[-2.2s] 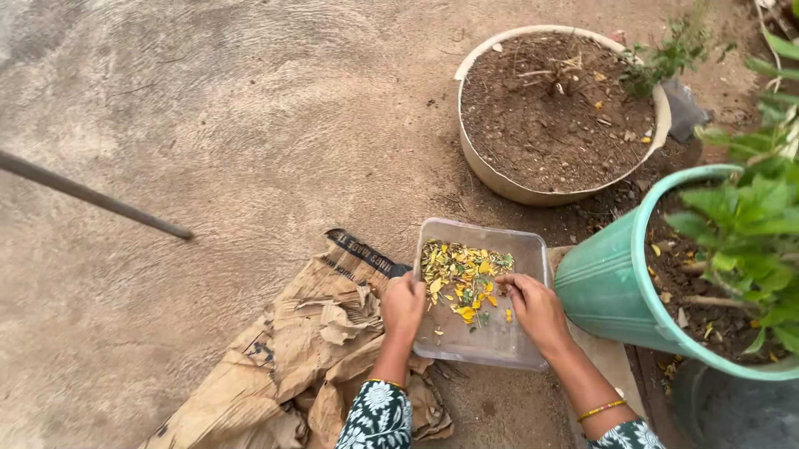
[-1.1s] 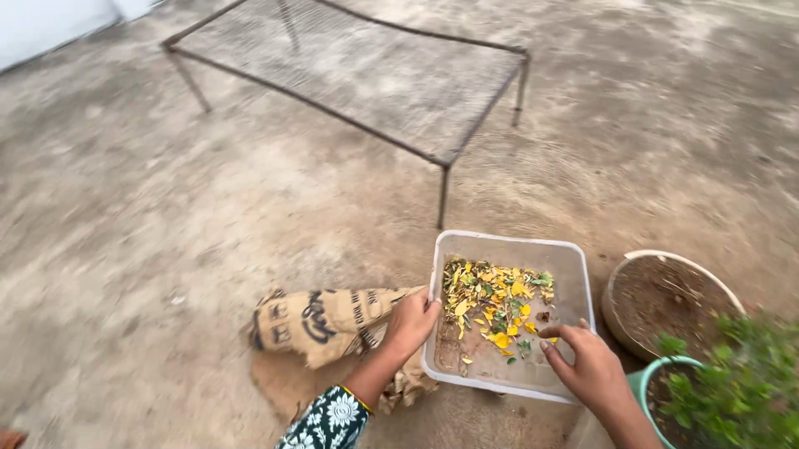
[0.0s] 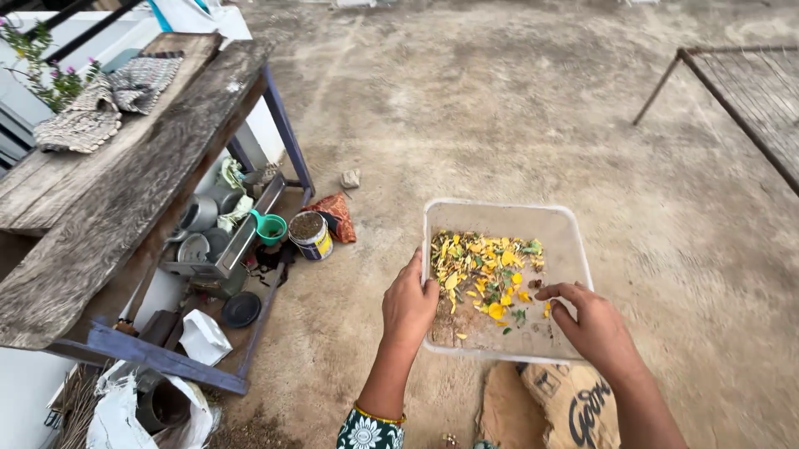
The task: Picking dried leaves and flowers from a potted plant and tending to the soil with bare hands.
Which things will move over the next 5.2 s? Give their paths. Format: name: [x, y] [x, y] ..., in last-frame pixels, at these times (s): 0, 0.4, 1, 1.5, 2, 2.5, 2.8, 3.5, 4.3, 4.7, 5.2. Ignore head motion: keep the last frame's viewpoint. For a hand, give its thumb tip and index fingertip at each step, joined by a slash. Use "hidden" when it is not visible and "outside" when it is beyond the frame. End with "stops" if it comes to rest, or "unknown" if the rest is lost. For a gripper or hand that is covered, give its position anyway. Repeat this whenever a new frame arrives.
clear plastic tray of dried leaves: [506, 279] [500, 233] [458, 202] [378, 189] [329, 166] [260, 171] [219, 186] [107, 197] [27, 284] [18, 360] [51, 422]
left hand: [431, 277]/[418, 247] [436, 260]/[406, 235] [419, 262]/[379, 254] [345, 246]/[306, 250] [310, 218]/[276, 227] [244, 214]/[212, 224] [206, 228]/[174, 242] [96, 230]/[62, 253] [43, 308]/[20, 344] [59, 374]/[51, 408] [93, 409]/[93, 435]
right hand: [555, 306]/[543, 295] [547, 235]/[531, 229] [492, 181]/[478, 185] [410, 164]/[400, 169] [354, 137]/[344, 143] [283, 148]/[275, 154] [236, 161]/[231, 167] [129, 177]/[125, 185] [31, 259]/[30, 268] [6, 333]/[3, 341] outside

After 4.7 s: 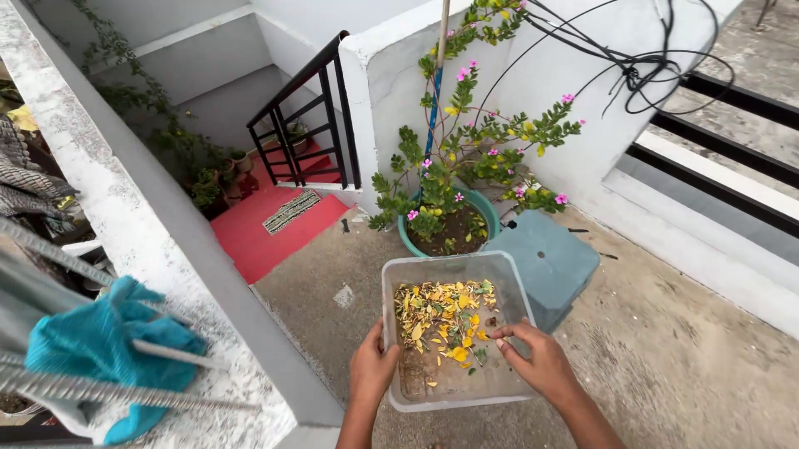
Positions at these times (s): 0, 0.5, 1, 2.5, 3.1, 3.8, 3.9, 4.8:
clear plastic tray of dried leaves: [457, 331] [441, 291] [449, 294] [523, 283] [538, 285] [516, 270] [518, 270] [536, 241]
grey-blue plastic stool: [547, 264] [547, 264] [549, 246] [632, 242] [613, 231] [562, 224] stops
left hand: [395, 350]/[381, 319] [399, 323]/[381, 308] [419, 324]/[398, 314] [485, 292]/[471, 278] [501, 282]/[494, 270] [490, 272]/[481, 261] [490, 274]/[482, 261] [495, 233]/[496, 220]
right hand: [500, 345]/[497, 335] [505, 239]/[501, 237] [503, 250]/[508, 237] [620, 235]/[655, 223] [624, 207]/[639, 207] [536, 272]/[548, 259] [537, 275]/[552, 264] [619, 231]/[598, 226]

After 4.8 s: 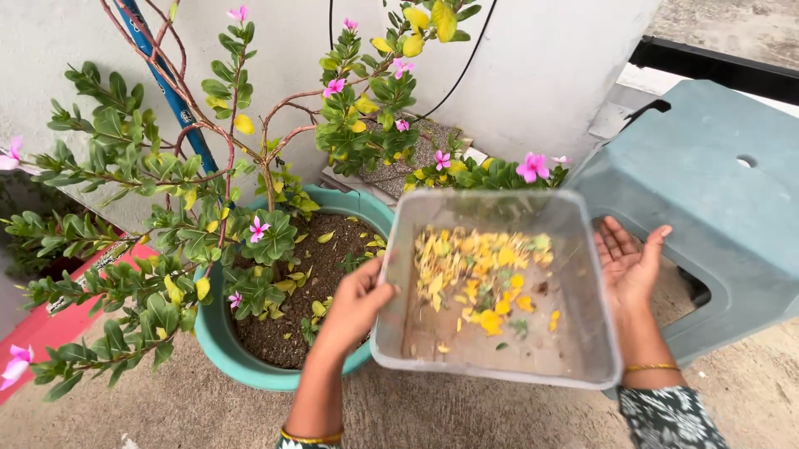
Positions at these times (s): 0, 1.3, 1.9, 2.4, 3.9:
clear plastic tray of dried leaves: [494, 284] [561, 150] stops
left hand: [395, 290]/[398, 256] [438, 186]/[440, 173] [331, 320]/[327, 312] [320, 320]/[324, 298] [307, 305]/[311, 310]
right hand: [664, 232]/[615, 228] [489, 272]/[480, 266] [378, 296]/[368, 289] [374, 295]/[373, 288] [361, 292]/[357, 304]

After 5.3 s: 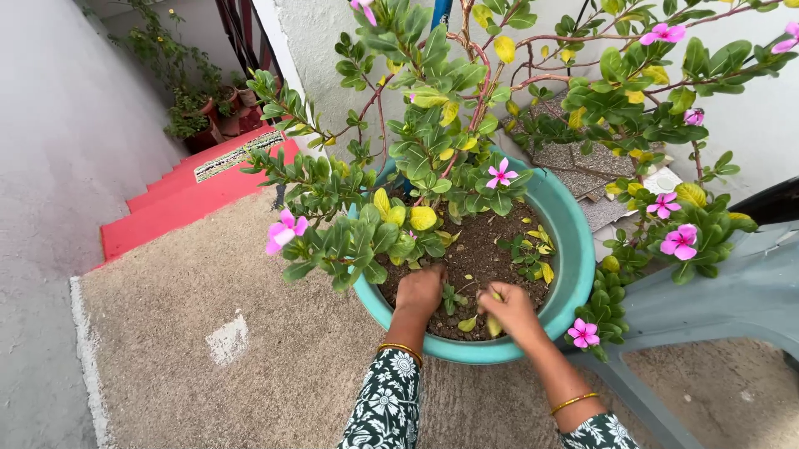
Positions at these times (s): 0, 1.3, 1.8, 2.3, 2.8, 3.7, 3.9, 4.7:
handful of yellow leaves: [494, 314] hidden hidden [488, 280] [479, 311] hidden hidden hidden
left hand: [436, 281]/[441, 278] [452, 268]/[445, 278] [425, 272]/[421, 273] [466, 317]/[463, 313] [467, 271]/[468, 263] [495, 268]/[496, 263] [493, 266]/[493, 262] [474, 225]/[478, 245]
right hand: [482, 293]/[492, 303] [483, 291]/[482, 292] [469, 286]/[464, 284] [459, 283]/[483, 293] [462, 329]/[481, 318] [542, 265]/[559, 267] [545, 273]/[545, 279] [558, 163]/[541, 172]

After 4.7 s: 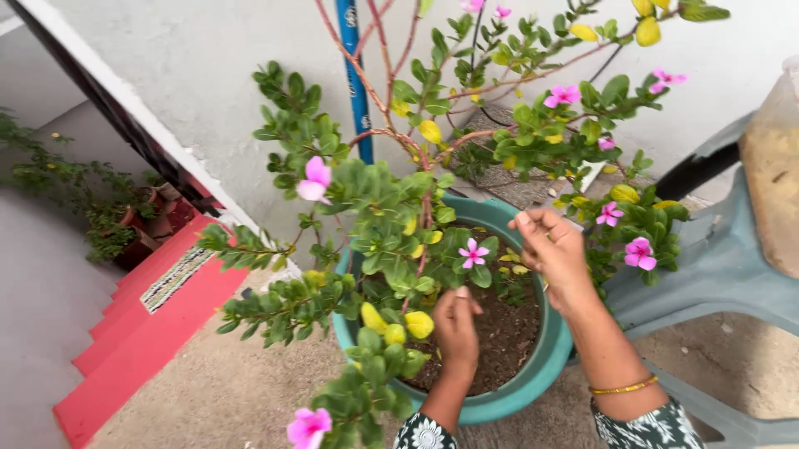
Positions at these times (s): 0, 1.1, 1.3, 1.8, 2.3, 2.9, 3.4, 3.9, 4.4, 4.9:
handful of yellow leaves: hidden [488, 264] [491, 281] [498, 321] [553, 333] [560, 324] [523, 352] [496, 338] [464, 290] [458, 291]
small bunch of yellow leaves: hidden hidden hidden hidden hidden hidden hidden hidden [385, 404] [394, 378]
left hand: [463, 290]/[472, 307] [473, 300]/[444, 329] [463, 298]/[456, 324] [463, 297]/[465, 321] [500, 295]/[498, 312] [489, 289]/[497, 318] [412, 331]/[423, 327] [420, 367]/[427, 362] [391, 388]/[392, 387] [374, 334]/[383, 330]
right hand: [523, 218]/[509, 228] [459, 254]/[470, 268] [462, 256]/[473, 268] [467, 314]/[490, 321] [530, 322]/[521, 323] [552, 285]/[538, 277] [488, 382]/[487, 344] [472, 349]/[460, 332] [451, 285]/[437, 280] [423, 287]/[411, 278]

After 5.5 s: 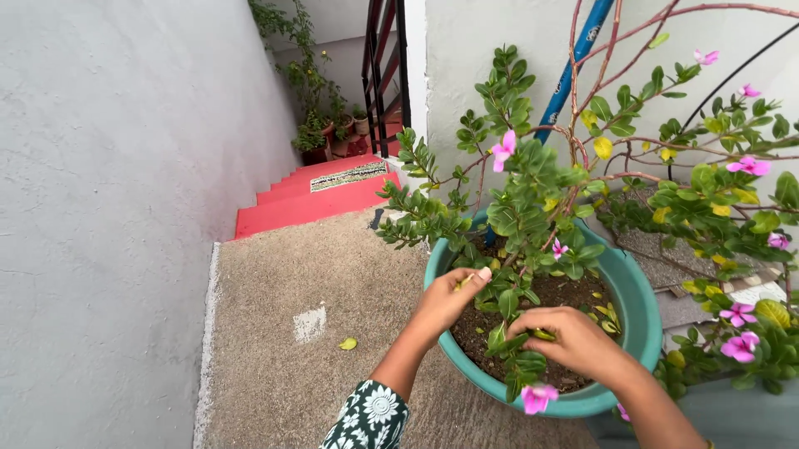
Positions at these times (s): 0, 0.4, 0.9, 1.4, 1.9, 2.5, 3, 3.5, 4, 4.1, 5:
handful of yellow leaves: [542, 334] [608, 262] [608, 151] [622, 129] [586, 109] [609, 137] [675, 186] outside outside hidden hidden
small bunch of yellow leaves: [464, 282] [492, 287] hidden hidden hidden [515, 243] [575, 212] outside hidden hidden hidden
left hand: [484, 274]/[481, 276] [520, 288]/[498, 295] [452, 193]/[469, 200] [544, 177]/[524, 170] [544, 175]/[526, 173] [527, 221]/[521, 220] [572, 199]/[561, 221] outside outside outside [478, 143]/[483, 147]
right hand: [523, 351]/[509, 334] [577, 257]/[576, 251] [600, 129]/[603, 137] [618, 102]/[613, 116] [584, 121]/[587, 96] [599, 121]/[603, 127] [676, 149]/[667, 163] outside outside outside [533, 260]/[530, 261]

